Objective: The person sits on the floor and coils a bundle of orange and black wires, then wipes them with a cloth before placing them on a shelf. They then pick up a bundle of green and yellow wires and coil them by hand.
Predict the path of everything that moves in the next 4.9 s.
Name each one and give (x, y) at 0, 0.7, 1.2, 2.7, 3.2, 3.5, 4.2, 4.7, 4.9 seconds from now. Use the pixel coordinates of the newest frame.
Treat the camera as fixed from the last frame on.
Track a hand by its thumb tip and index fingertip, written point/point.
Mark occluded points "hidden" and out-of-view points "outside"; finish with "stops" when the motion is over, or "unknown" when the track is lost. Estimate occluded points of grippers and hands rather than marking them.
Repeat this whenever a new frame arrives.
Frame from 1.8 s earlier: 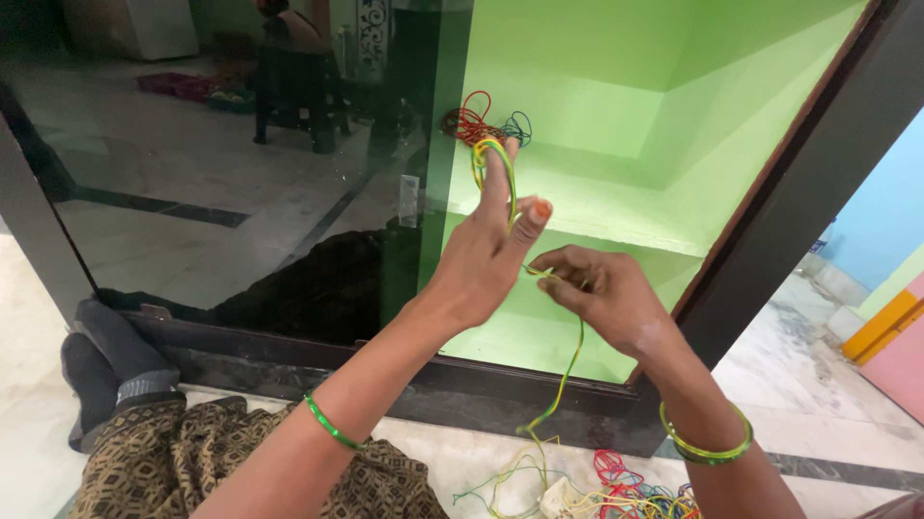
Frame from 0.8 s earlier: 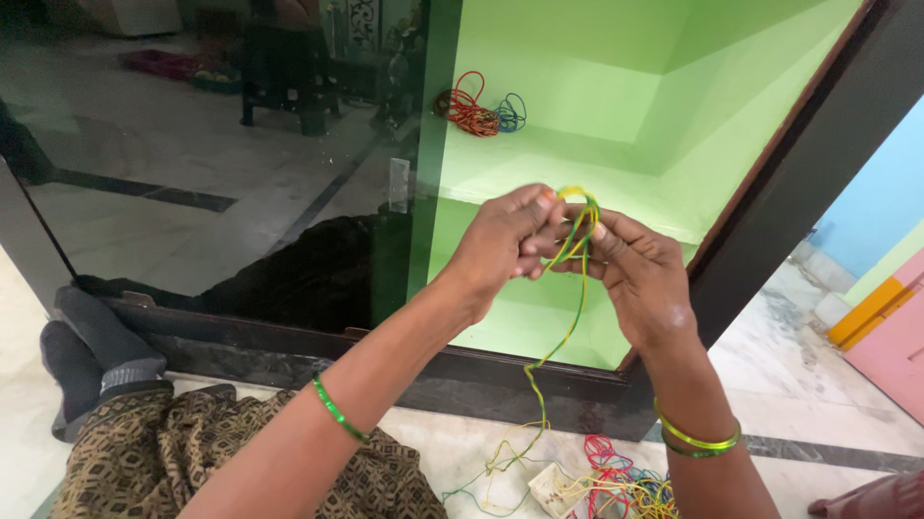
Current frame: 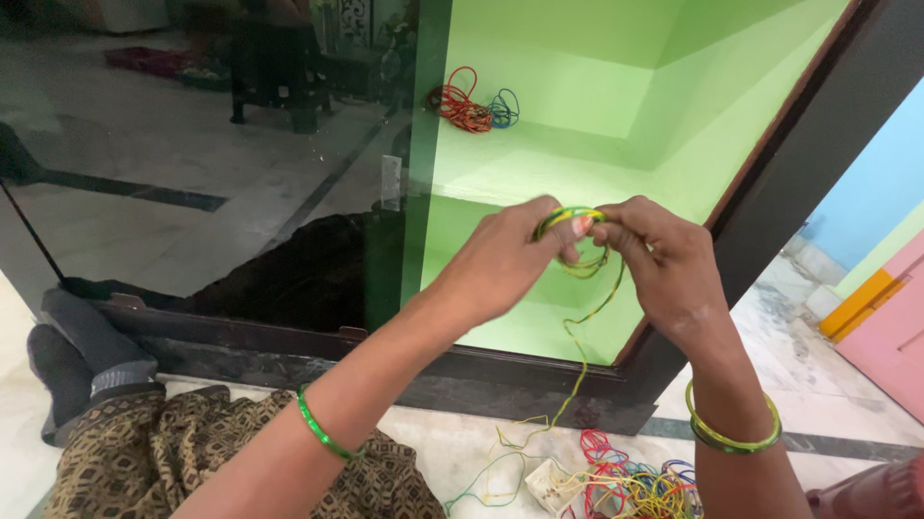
green and yellow wire bundle: (575, 239) (567, 271) (556, 349) (529, 399) (513, 374) (508, 388) (506, 421) (512, 402) (510, 385)
left hand: (580, 219)/(567, 237) (540, 259)/(553, 283) (539, 335)/(540, 332) (513, 380)/(499, 380) (480, 365)/(490, 376) (487, 371)/(488, 380) (501, 394)/(509, 410) (495, 392)/(511, 393) (482, 379)/(498, 380)
right hand: (605, 232)/(601, 221) (596, 267)/(574, 272) (567, 336)/(558, 336) (529, 400)/(527, 385) (527, 383)/(533, 349) (525, 402)/(524, 364) (532, 398)/(524, 383) (524, 401)/(510, 385) (535, 401)/(512, 386)

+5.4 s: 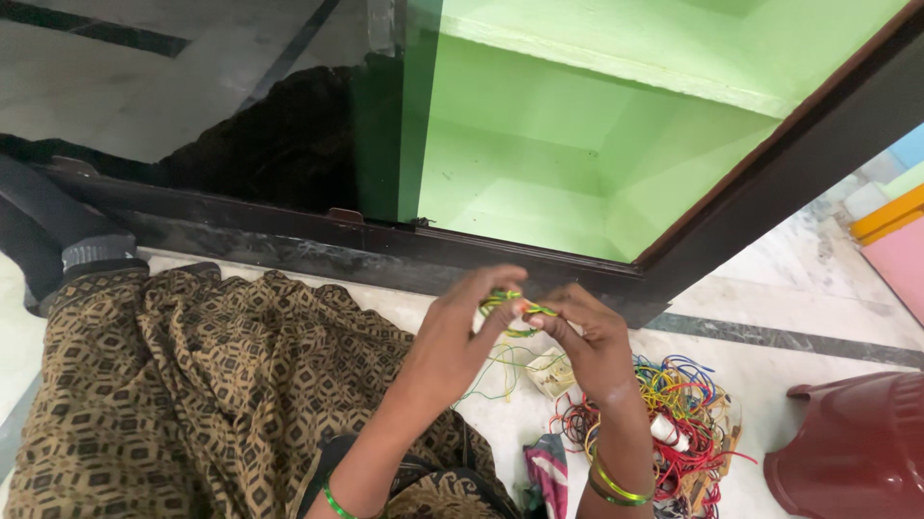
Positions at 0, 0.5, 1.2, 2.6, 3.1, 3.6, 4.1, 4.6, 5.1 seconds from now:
green and yellow wire bundle: (515, 311) (523, 298) (521, 294) (522, 323) (505, 294) (507, 290) (521, 302) (520, 317) (511, 287)
left hand: (516, 304)/(515, 279) (485, 277)/(497, 274) (483, 274)/(493, 269) (517, 317)/(508, 322) (483, 278)/(496, 286) (479, 274)/(492, 282) (512, 295)/(507, 280) (506, 308)/(494, 328) (476, 278)/(487, 304)
right hand: (537, 322)/(531, 310) (526, 315)/(520, 287) (546, 306)/(544, 278) (536, 324)/(527, 305) (519, 327)/(513, 298) (535, 297)/(514, 294) (545, 298)/(544, 289) (537, 314)/(529, 294) (526, 301)/(513, 281)

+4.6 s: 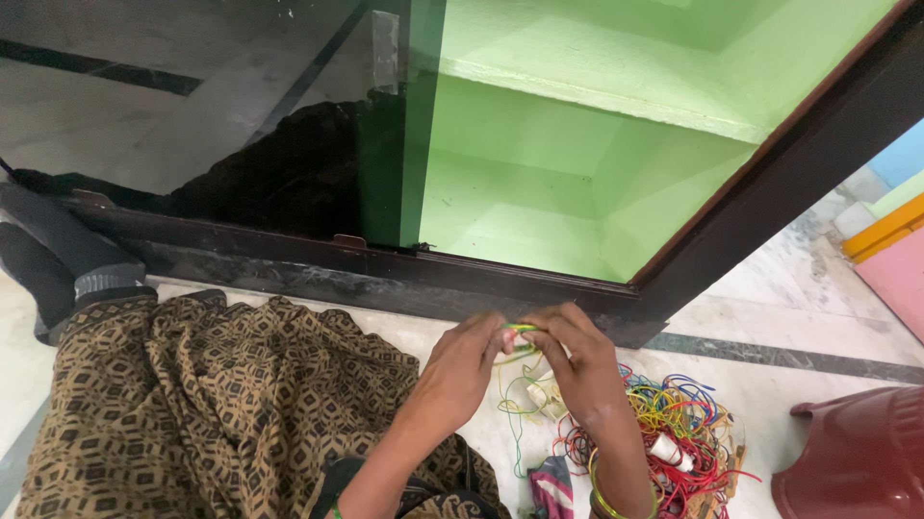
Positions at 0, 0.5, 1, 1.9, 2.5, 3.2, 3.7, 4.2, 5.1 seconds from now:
green and yellow wire bundle: (520, 340) (511, 311) (539, 303) (550, 252) (574, 255) (558, 282) (561, 257) (565, 261) (563, 290)
left hand: (505, 331)/(495, 351) (477, 302)/(488, 328) (514, 296)/(514, 278) (525, 211)/(533, 224) (527, 246)/(549, 247) (556, 259)/(540, 263) (540, 223)/(548, 243) (538, 221)/(552, 246) (514, 274)/(534, 287)
right hand: (536, 337)/(528, 318) (526, 325)/(512, 305) (559, 298)/(554, 308) (557, 289)/(535, 268) (603, 265)/(586, 263) (578, 271)/(572, 255) (571, 268)/(559, 240) (572, 284)/(554, 277) (583, 291)/(593, 280)

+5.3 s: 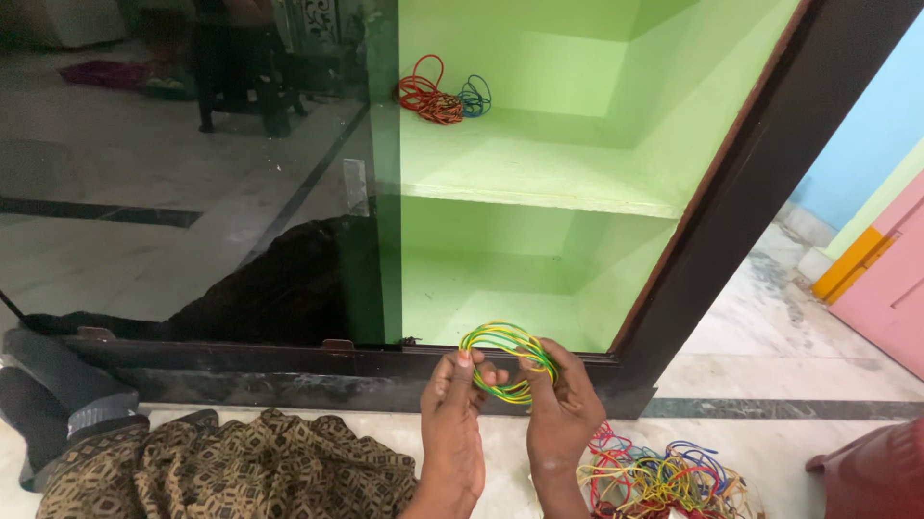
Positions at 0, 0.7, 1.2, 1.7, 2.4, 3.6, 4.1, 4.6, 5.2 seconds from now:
green and yellow wire bundle: (507, 362) (500, 374) (513, 363) (519, 339) (531, 345) (520, 293) (506, 303) (501, 331) (493, 371)
left hand: (462, 355)/(481, 362) (495, 349)/(494, 347) (489, 324)/(496, 335) (501, 290)/(503, 305) (509, 319)/(512, 305) (517, 282)/(538, 242) (505, 263)/(509, 249) (487, 293)/(481, 293) (476, 331)/(472, 348)
right hand: (530, 361)/(537, 342) (523, 372)/(520, 342) (536, 337)/(540, 323) (530, 319)/(535, 300) (547, 308)/(547, 301) (540, 267)/(524, 259) (522, 284)/(519, 264) (508, 308)/(504, 294) (498, 345)/(495, 331)

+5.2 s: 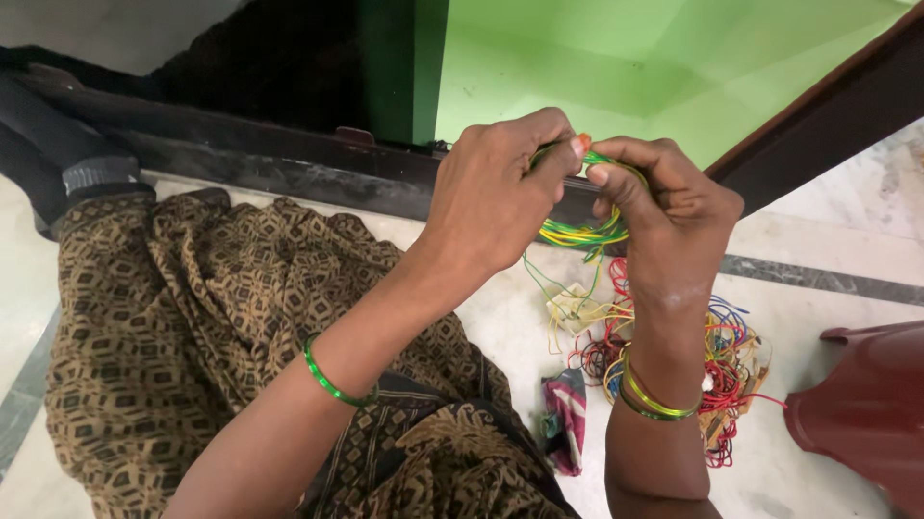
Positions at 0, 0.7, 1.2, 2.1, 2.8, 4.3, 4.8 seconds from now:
green and yellow wire bundle: (585, 202) (576, 212) (551, 227) (518, 237) (560, 219) (538, 226) (520, 209)
left hand: (580, 142)/(563, 168) (560, 159)/(563, 186) (522, 202)/(523, 203) (488, 211)/(500, 244) (556, 182)/(547, 207) (505, 190)/(508, 231) (464, 188)/(495, 213)
right hand: (596, 168)/(599, 148) (587, 181)/(590, 158) (572, 212)/(574, 195) (541, 226)/(532, 204) (580, 199)/(574, 183) (559, 219)/(537, 206) (543, 226)/(518, 215)

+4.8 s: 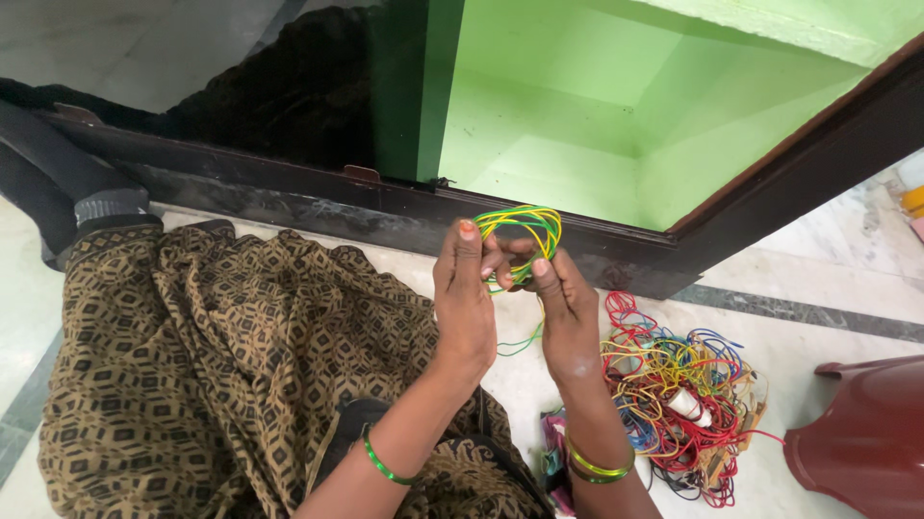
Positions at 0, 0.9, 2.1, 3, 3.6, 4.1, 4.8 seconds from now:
green and yellow wire bundle: (517, 245) (520, 274) (522, 282) (519, 259) (509, 269) (449, 238) (469, 250)
left hand: (464, 225)/(493, 248) (532, 263)/(517, 219) (526, 269)/(516, 241) (501, 239)/(490, 222) (501, 241)/(505, 229) (434, 192)/(437, 196) (452, 205)/(456, 210)
right hand: (539, 262)/(515, 250) (542, 266)/(545, 269) (537, 275)/(537, 259) (542, 260)/(534, 264) (537, 291)/(545, 235) (594, 257)/(587, 238) (510, 290)/(502, 264)

